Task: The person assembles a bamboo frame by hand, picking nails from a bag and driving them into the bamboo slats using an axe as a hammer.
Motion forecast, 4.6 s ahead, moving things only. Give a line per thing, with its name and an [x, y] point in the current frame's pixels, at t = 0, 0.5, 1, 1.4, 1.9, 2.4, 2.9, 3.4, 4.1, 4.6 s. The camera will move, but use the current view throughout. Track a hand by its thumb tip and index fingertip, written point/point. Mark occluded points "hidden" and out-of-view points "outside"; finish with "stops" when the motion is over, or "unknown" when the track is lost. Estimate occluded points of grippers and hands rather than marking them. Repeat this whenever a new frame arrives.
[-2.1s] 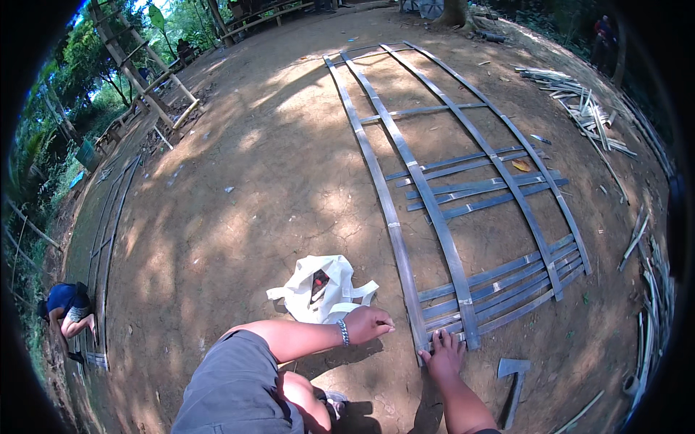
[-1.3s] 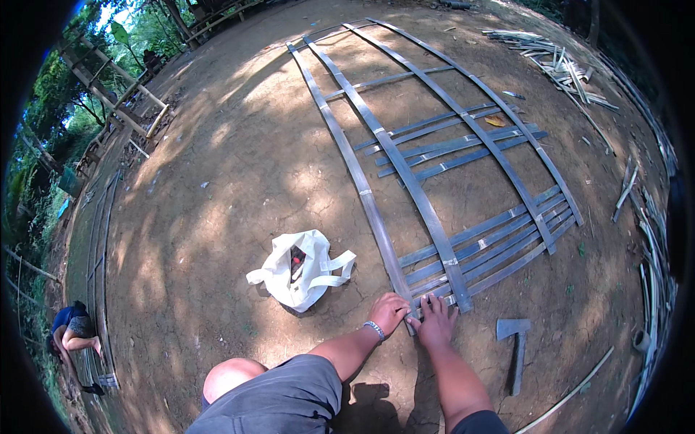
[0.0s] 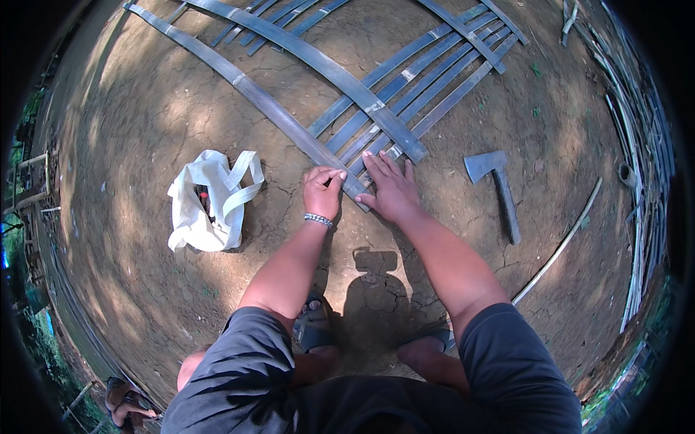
small axe with dark handle: [500, 187] [500, 187] [500, 187] [500, 187] [505, 187] [481, 203] [378, 218] [378, 218] [381, 207] [378, 205]

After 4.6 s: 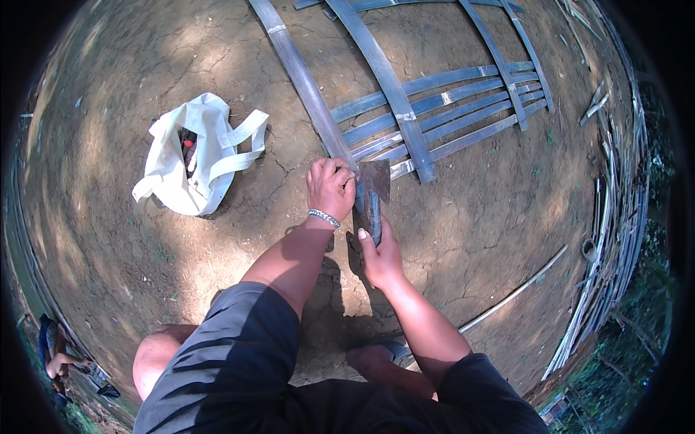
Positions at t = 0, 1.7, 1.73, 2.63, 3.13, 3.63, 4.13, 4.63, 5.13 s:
small axe with dark handle: [372, 210] [384, 211] [385, 212] [378, 220] [379, 230] [365, 234] [367, 218] [365, 225] [388, 235]
left hand: [350, 179]/[349, 177] [376, 160]/[374, 107] [375, 163]/[375, 108] [375, 167]/[378, 114] [371, 164]/[376, 115] [378, 165]/[382, 114] stops
right hand: [361, 232]/[375, 214] [368, 232]/[364, 235] [369, 233]/[366, 236] [361, 248]/[364, 236] [366, 250]/[374, 233] [344, 256]/[356, 240] [347, 240]/[360, 225] [347, 245]/[360, 230] [350, 246]/[356, 237]

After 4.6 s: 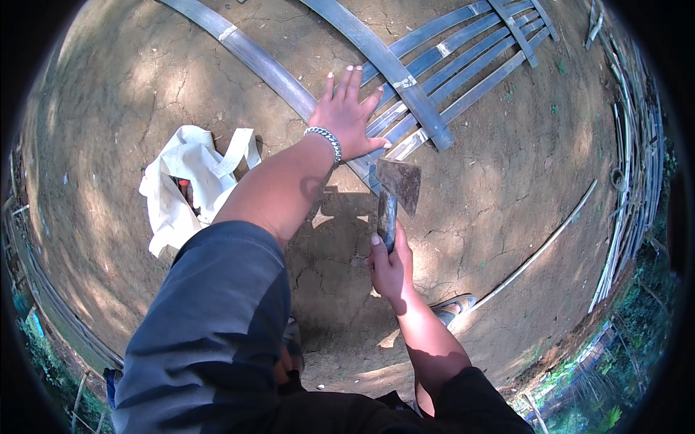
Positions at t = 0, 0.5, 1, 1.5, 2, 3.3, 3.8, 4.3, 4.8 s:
small axe with dark handle: [390, 208] [415, 217] [370, 197] [412, 210] [392, 198] [481, 207] stops
right hand: [375, 233]/[386, 212] [379, 236]/[382, 222] [360, 227]/[363, 225] [379, 231]/[390, 210] [384, 229]/[394, 214] [469, 171]/[471, 142] [443, 215]/[446, 192] [401, 213]/[402, 190] [406, 213]/[409, 191]

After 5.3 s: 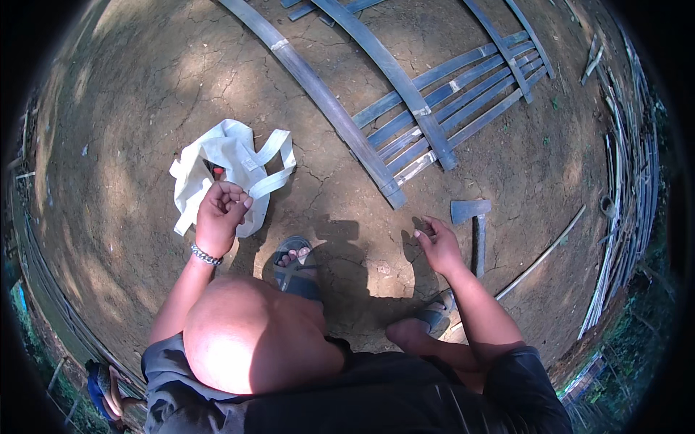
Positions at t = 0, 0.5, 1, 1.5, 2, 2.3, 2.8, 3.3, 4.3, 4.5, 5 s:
small metal nail: [245, 199] [378, 150] [396, 138] [393, 145] [391, 141] [389, 140] [389, 135] [372, 166] stops
left hand: [250, 202]/[247, 196] [375, 151]/[372, 148] [394, 137]/[393, 133] [390, 145]/[391, 141] [387, 140]/[389, 136] [386, 138]/[387, 134] [388, 134]/[388, 130] [371, 163]/[370, 161] [363, 163]/[361, 161] [364, 165]/[364, 162] [365, 166]/[365, 166]
right hand: [416, 234]/[422, 218] [395, 181]/[406, 161] [380, 181]/[399, 153] [373, 188]/[397, 162] unknown

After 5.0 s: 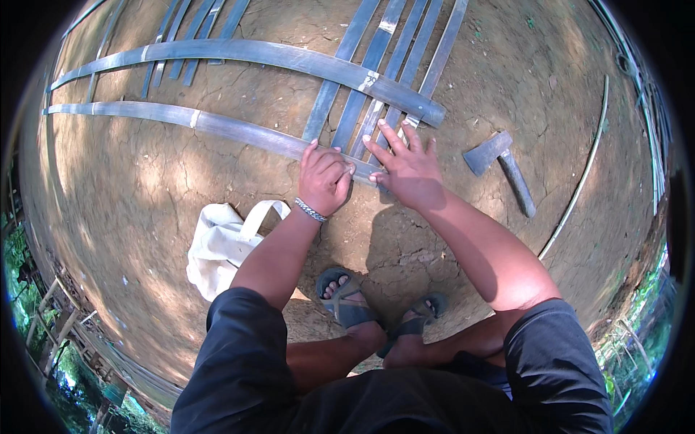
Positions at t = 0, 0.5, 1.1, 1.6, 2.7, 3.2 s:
small axe with dark handle: [504, 165] [504, 165] [504, 165] [489, 184] [384, 197] [382, 195]
right hand: [376, 178]/[368, 141] [377, 178]/[368, 140] [484, 166]/[513, 148] [490, 206]/[493, 196] [399, 221]/[397, 204] [400, 221]/[397, 203]

